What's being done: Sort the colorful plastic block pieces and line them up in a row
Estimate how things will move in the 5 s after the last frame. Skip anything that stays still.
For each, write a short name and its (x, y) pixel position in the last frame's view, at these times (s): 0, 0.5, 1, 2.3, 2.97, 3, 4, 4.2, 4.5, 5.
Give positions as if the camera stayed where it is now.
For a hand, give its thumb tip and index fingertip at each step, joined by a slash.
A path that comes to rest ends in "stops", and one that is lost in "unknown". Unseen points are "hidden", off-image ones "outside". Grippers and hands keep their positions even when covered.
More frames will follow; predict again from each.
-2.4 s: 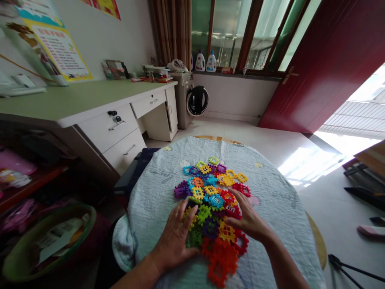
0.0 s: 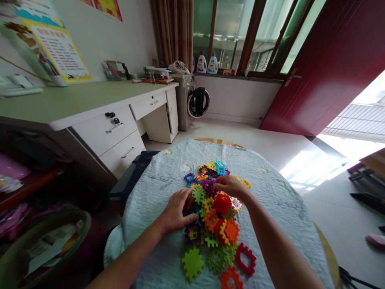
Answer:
pile of colorful plastic block pieces: (214, 214) (211, 212) (211, 212) (213, 226) (214, 231) (214, 231) (213, 232) (214, 230) (214, 231) (211, 230)
left hand: (197, 217)/(194, 189) (188, 216)/(186, 197) (195, 176)/(193, 172) (204, 207)/(203, 200) (199, 269)/(199, 219) (201, 263)/(200, 217) (201, 272)/(192, 224) (198, 285)/(195, 228) (205, 272)/(203, 222) (207, 252)/(192, 214)

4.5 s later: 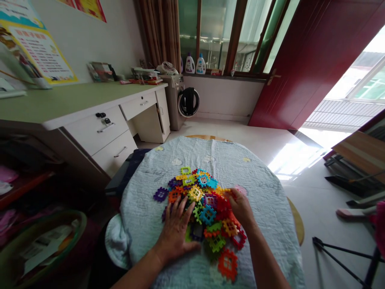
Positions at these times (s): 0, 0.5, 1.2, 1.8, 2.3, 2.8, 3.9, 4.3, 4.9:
left hand: (197, 244)/(194, 204) (198, 227)/(183, 196) (199, 228)/(186, 197) (198, 225)/(180, 196) (198, 228)/(191, 200) (196, 223)/(191, 200) (195, 171)/(194, 173) (212, 169)/(209, 166) (219, 194)/(219, 192)
right hand: (226, 193)/(224, 197) (206, 194)/(201, 187) (212, 189)/(215, 191) (204, 190)/(207, 192) (228, 210)/(229, 193) (217, 242)/(220, 210) (228, 207)/(227, 194) stops

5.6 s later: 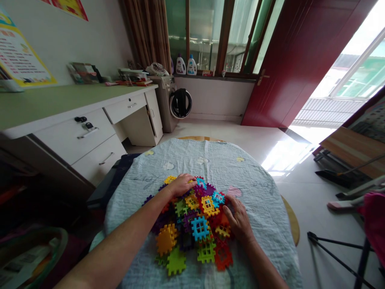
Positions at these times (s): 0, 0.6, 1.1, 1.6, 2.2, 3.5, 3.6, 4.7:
purple window block piece: hidden hidden hidden (210, 190) (218, 182) (233, 186) stops
left hand: (197, 183)/(197, 184) (157, 192)/(156, 189) (163, 188)/(163, 183) (162, 187)/(163, 187) stops
right hand: (225, 207)/(224, 197) (228, 206)/(224, 196) (227, 206)/(226, 196) (217, 190)/(217, 188) (222, 179)/(222, 179) (232, 190)/(231, 180) (218, 196)/(215, 187) (236, 198)/(237, 190)

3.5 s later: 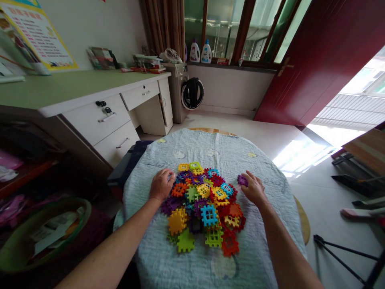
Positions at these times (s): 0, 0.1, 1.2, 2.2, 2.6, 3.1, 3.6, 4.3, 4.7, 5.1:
purple window block piece: (242, 181) (242, 181) (243, 181) (243, 181) (243, 180) (257, 168) stops
purple window block piece: hidden hidden (247, 190) (243, 178) (243, 178) (258, 167) stops
right hand: (242, 184)/(241, 175) (228, 188)/(225, 179) (245, 192)/(247, 185) (243, 186)/(241, 176) (243, 186)/(242, 178) (258, 174)/(255, 166) (256, 175)/(253, 162) (250, 167)/(256, 167) (249, 167)/(257, 163) (242, 175)/(244, 171)

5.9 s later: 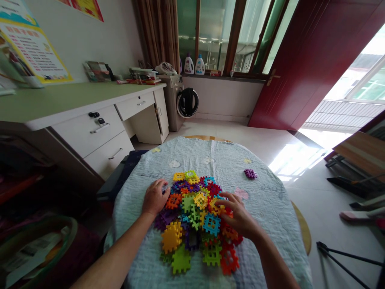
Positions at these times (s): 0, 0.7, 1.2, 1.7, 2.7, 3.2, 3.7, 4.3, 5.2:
yellow window block piece: (217, 206) (241, 202) (244, 205) (244, 205) (244, 206) (242, 204) (236, 169) (235, 172) (234, 173)
yellow frame block piece: hidden (216, 211) (216, 211) (243, 194) (244, 204) (242, 202) (236, 168) (235, 171) (234, 172)
right hand: (224, 213)/(215, 205) (241, 198)/(240, 193) (222, 215)/(218, 213) (247, 197)/(246, 198) (241, 208)/(243, 199) (242, 205)/(242, 198) (236, 174)/(232, 167) (237, 178)/(233, 172) (239, 177)/(232, 167)

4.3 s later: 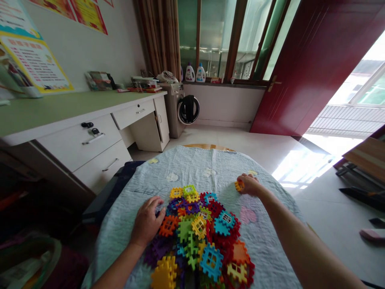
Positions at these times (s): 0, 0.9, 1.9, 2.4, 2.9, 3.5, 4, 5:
pile of colorful plastic block pieces: (198, 240) (198, 240) (199, 243) (200, 250) (200, 252) (199, 249) (199, 252) (199, 260)
left hand: (163, 207)/(163, 204) (163, 207)/(163, 203) (189, 192)/(189, 186) (192, 217)/(191, 212) (166, 207)/(167, 205) (157, 206)/(161, 203) (158, 205)/(162, 204) (159, 207)/(161, 208)
right hand: (242, 193)/(237, 185) (244, 192)/(236, 180) (230, 206)/(227, 202) (229, 206)/(227, 205) (229, 207)/(227, 206) (204, 200)/(198, 193) unknown

